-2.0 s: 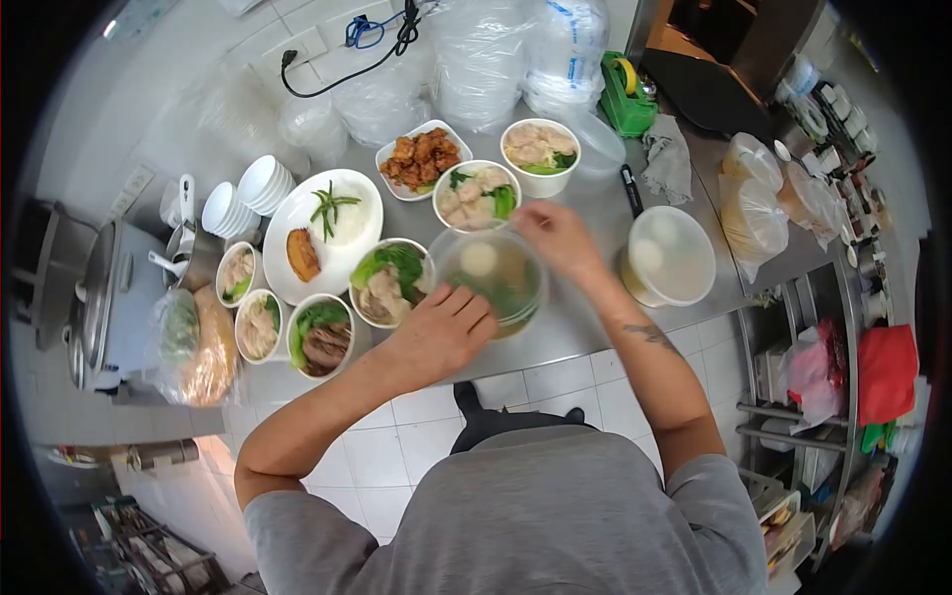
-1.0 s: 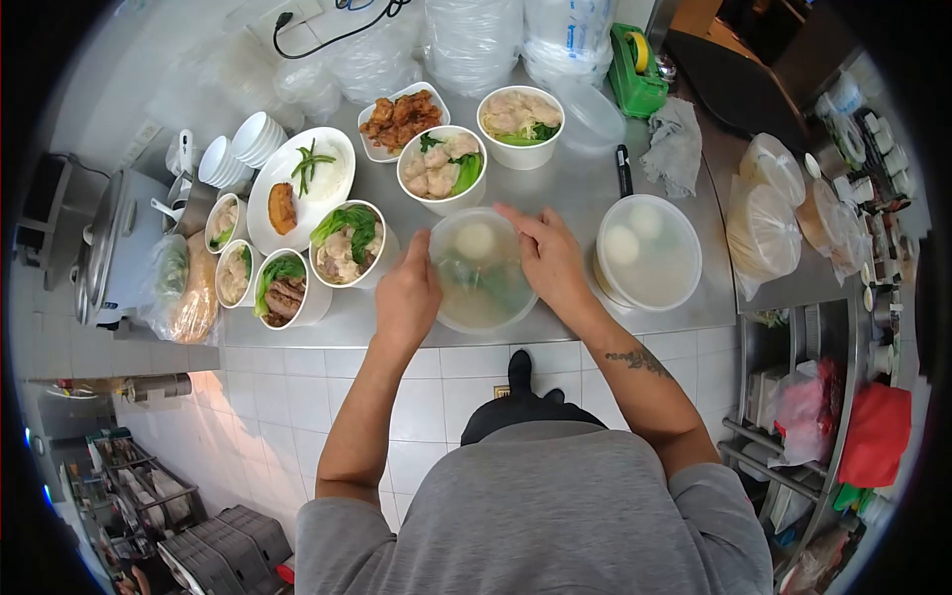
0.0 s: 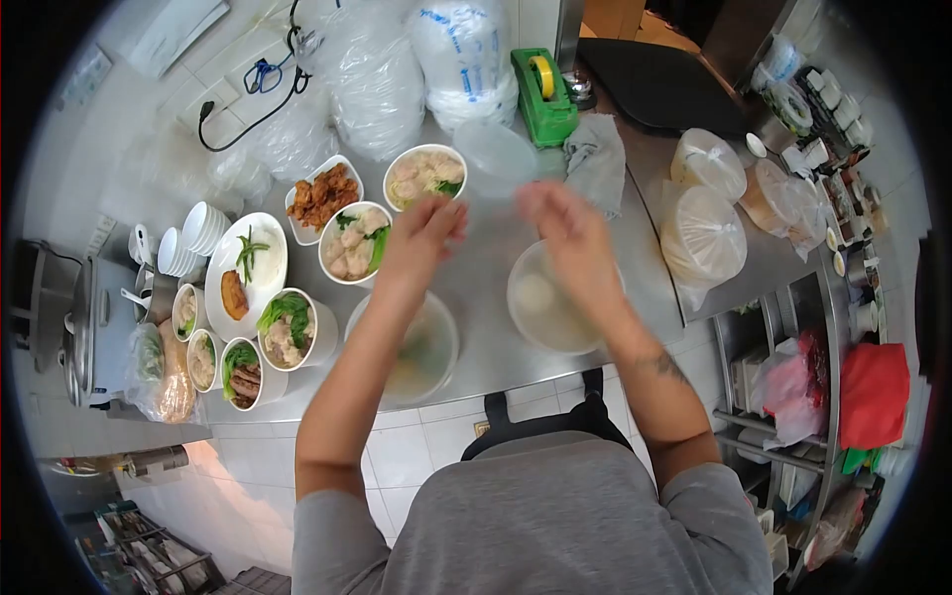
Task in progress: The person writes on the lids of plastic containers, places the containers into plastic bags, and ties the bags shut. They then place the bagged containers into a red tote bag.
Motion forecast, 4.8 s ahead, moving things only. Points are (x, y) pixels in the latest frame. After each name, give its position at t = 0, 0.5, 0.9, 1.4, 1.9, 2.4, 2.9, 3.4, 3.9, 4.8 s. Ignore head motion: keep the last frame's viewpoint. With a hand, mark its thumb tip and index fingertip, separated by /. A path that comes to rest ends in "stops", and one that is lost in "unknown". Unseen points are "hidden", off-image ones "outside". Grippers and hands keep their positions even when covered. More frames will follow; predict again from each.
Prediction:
left hand: (455, 207)/(464, 212) (548, 103)/(538, 105) (633, 287)/(630, 289) (571, 387)/(568, 392) (545, 356)/(530, 358) (551, 332)/(511, 314) (548, 185)/(538, 190) (592, 135)/(587, 151) (656, 268)/(652, 275) (558, 361)/(547, 367)
right hand: (531, 202)/(521, 200) (582, 95)/(561, 118) (557, 113)/(553, 118) (574, 193)/(568, 166) (570, 234)/(562, 214) (611, 278)/(590, 257) (622, 178)/(600, 184) (568, 86)/(552, 112) (542, 130)/(535, 132) (553, 235)/(543, 233)

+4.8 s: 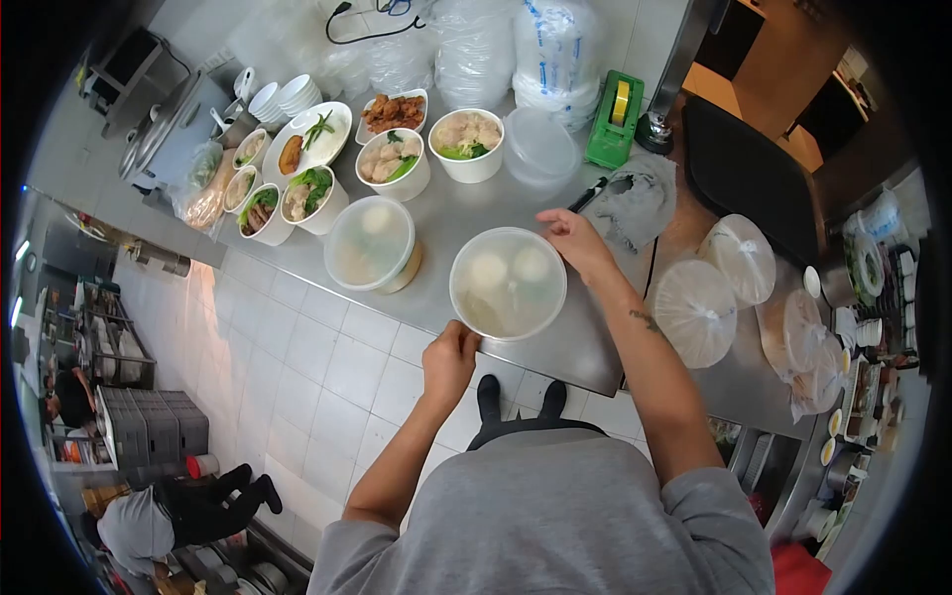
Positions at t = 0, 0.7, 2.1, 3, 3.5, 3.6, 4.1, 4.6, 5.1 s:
clear plastic soup container with greens: (376, 247) (376, 247) (376, 247) (370, 247) (406, 248) stops
translucent round lid: (369, 242) (369, 242) (369, 242) (367, 244) (404, 245) stops
left hand: (478, 332)/(468, 333) (490, 247)/(476, 252) (327, 286)/(330, 303) (322, 269)/(338, 260) (355, 240)/(365, 220) (362, 209)/(363, 186) (609, 117)/(595, 118) (572, 276)/(570, 275) (366, 308)/(365, 322)
right hand: (537, 227)/(536, 226) (607, 208)/(593, 215) (404, 151)/(415, 131) (386, 194)/(384, 212) (444, 177)/(459, 189) (513, 136)/(510, 157) (628, 123)/(610, 138) (609, 134)/(605, 136) (410, 169)/(420, 141)

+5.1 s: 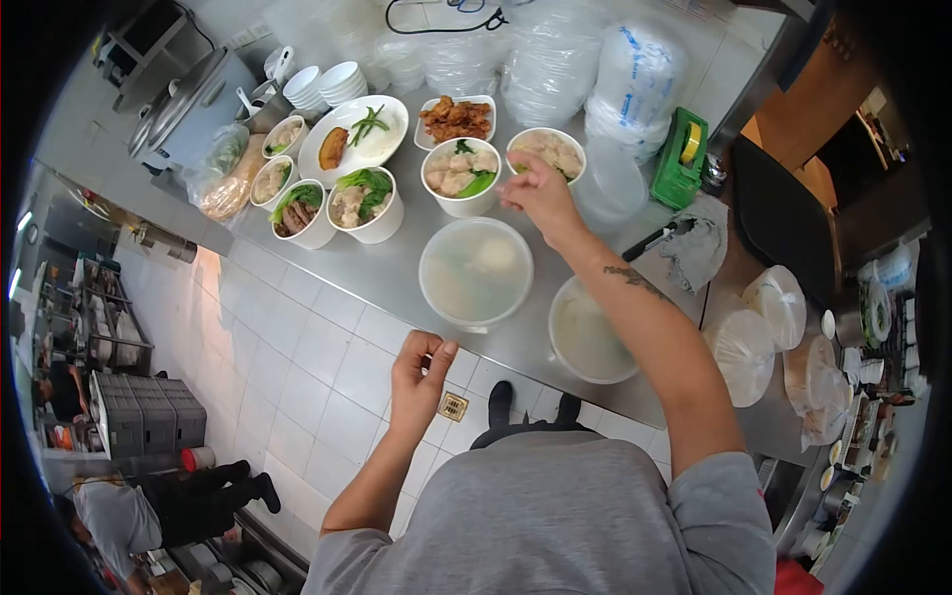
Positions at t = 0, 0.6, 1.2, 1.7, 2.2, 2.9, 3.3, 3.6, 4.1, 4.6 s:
black marker pen: (650, 241) (650, 241) (666, 234) (644, 202) (607, 242) (565, 322) (586, 331) (595, 333) stops
left hand: (453, 344)/(448, 358) (463, 323)/(444, 315) (647, 249)/(638, 234) (656, 197)/(647, 208) (619, 185)/(621, 235) (598, 321)/(593, 314) (612, 326)/(606, 327) (618, 327)/(612, 328) (623, 322)/(617, 321) (624, 323)/(617, 321)
right hand: (501, 191)/(509, 160) (496, 238)/(496, 225) (695, 247)/(687, 236) (657, 235)/(653, 240) (626, 294)/(625, 301) (669, 372)/(668, 363) (683, 464)/(685, 459) (678, 482)/(682, 480) (676, 475)/(679, 475) (673, 475)/(675, 474)

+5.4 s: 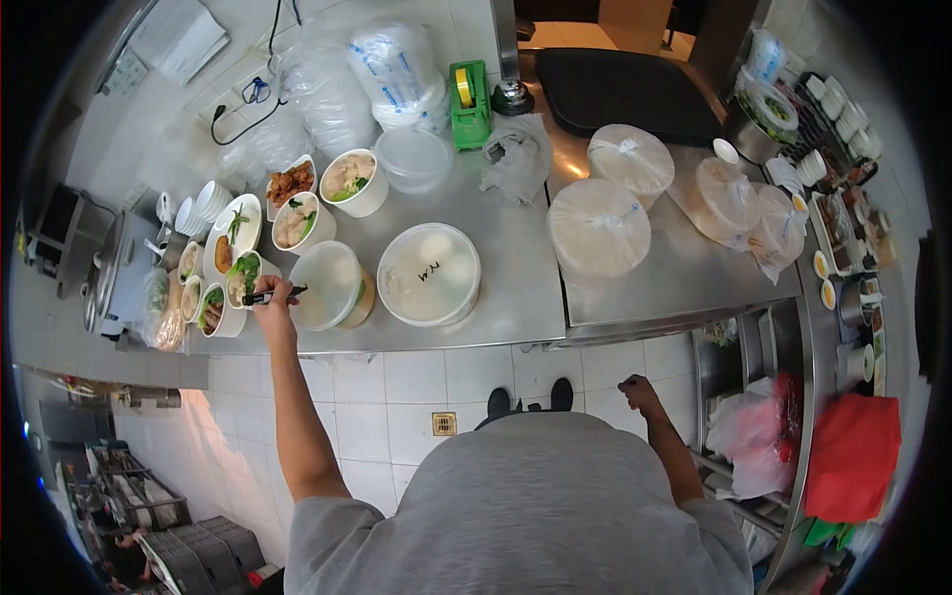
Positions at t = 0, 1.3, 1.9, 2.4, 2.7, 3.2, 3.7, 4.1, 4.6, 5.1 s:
black marker pen: (274, 296) (286, 265) (402, 178) (458, 152) (469, 169) (445, 183) stops
clear plastic bag: hidden hidden hidden hidden hidden hidden hidden (403, 73) (476, 349) (568, 383)
left hand: (286, 281)/(283, 285) (280, 239)/(288, 248) (420, 145)/(413, 162) (428, 94)/(405, 69) (381, 27)/(372, 10) outside outside (371, 174)/(384, 175) (495, 365)/(494, 326) (507, 398)/(522, 387)
right hand: (618, 386)/(622, 388) (529, 324)/(523, 278) (450, 215)/(438, 158) (445, 185)/(466, 159) (465, 192)/(478, 163) (468, 180)/(481, 163) (471, 207)/(480, 194) (521, 53)/(472, 71) (523, 365)/(506, 331) (618, 369)/(609, 349)

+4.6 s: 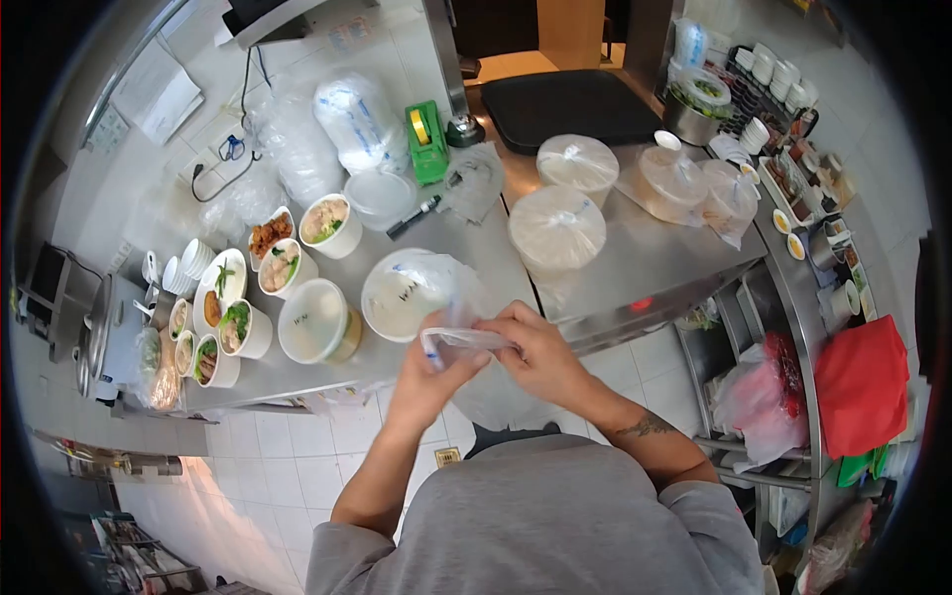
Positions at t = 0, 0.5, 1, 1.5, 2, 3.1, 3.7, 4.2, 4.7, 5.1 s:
large lidded plastic soup container: (408, 295) (408, 295) (408, 295) (408, 295) (410, 280) (425, 292) (421, 287) (403, 256) stops
clear plastic bag: (458, 339) (553, 370) (502, 360) (469, 402) (436, 374) (431, 318) (425, 291) (406, 272) (399, 260) (375, 260)
left hand: (476, 346)/(470, 315) (496, 388)/(509, 377) (470, 373)/(466, 353) (404, 346)/(404, 355) (388, 316)/(389, 286) (390, 318)/(398, 315) (394, 316)/(397, 316) (369, 289)/(370, 283) (302, 244)/(302, 237) (307, 225)/(309, 225)
right hand: (504, 351)/(482, 320) (599, 351)/(587, 335) (540, 332)/(535, 335) (490, 368)/(487, 361) (461, 329)/(464, 334) (480, 305)/(475, 312) (440, 263)/(448, 262) (415, 224)/(421, 220) (456, 288)/(455, 212) (368, 240)/(374, 235)

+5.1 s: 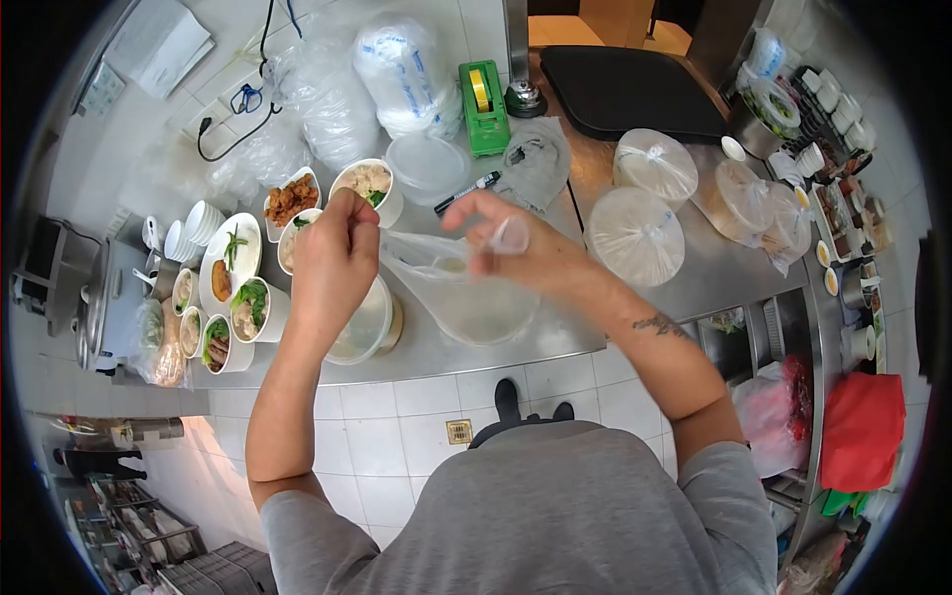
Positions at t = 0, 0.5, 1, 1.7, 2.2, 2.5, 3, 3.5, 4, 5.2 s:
large lidded plastic soup container: (486, 293) (486, 293) (486, 293) (486, 293) (486, 293) (486, 293) (486, 293) (486, 293) (486, 293) (516, 164)
clear plastic bag: (461, 280) (495, 273) (496, 260) (491, 291) (484, 273) (488, 280) (497, 279) (495, 275) (493, 278) (521, 197)
left hand: (364, 222)/(367, 221) (527, 287)/(506, 220) (523, 240)/(520, 238) (492, 283)/(502, 296) (474, 282)/(477, 299) (474, 248)/(475, 254) (486, 258)/(489, 255) (493, 276)/(496, 259) (490, 276)/(487, 271) (446, 69)/(441, 36)
right hand: (457, 255)/(459, 245) (420, 270)/(418, 250) (468, 288)/(494, 231) (495, 286)/(509, 301) (491, 277)/(496, 266) (493, 277)/(487, 271) (505, 268)/(503, 255) (499, 275)/(501, 269) (492, 260)/(496, 258) (526, 196)/(531, 186)

